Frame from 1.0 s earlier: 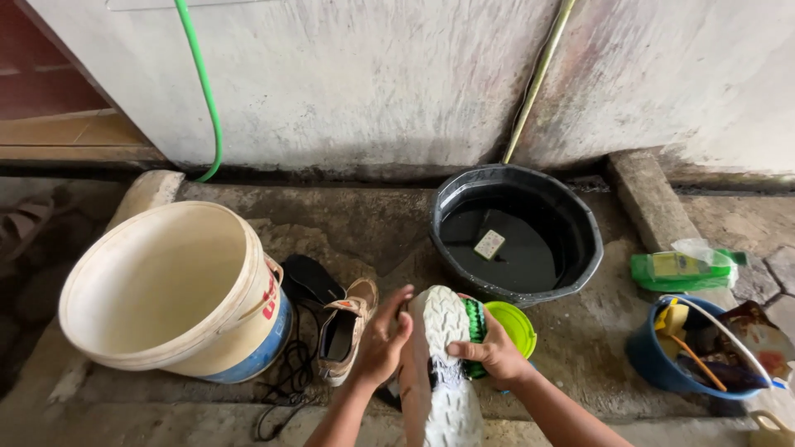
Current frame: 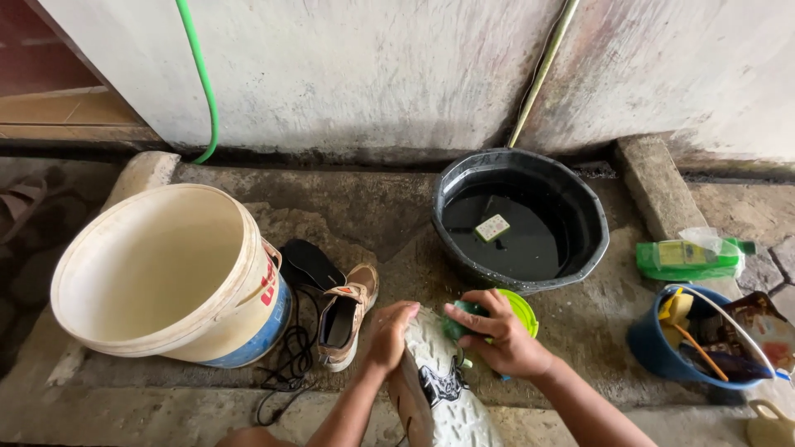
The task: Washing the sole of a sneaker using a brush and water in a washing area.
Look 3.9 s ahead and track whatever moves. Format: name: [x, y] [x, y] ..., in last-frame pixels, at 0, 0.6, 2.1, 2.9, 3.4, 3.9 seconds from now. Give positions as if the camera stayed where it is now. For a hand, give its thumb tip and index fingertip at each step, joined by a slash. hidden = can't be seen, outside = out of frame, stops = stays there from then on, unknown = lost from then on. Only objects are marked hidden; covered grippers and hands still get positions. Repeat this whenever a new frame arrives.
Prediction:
green scrub brush: [461, 320] [455, 331] [468, 317] [441, 358] [458, 333] [444, 339]
left hand: [408, 309]/[423, 306] [415, 314]/[429, 311] [422, 313]/[441, 313] [419, 311]/[435, 316] [420, 314]/[434, 330] [413, 303]/[414, 333]
right hand: [459, 340]/[449, 310] [452, 357]/[436, 333] [466, 339]/[456, 303] [442, 385]/[427, 360] [456, 355]/[445, 332] [448, 357]/[446, 326]

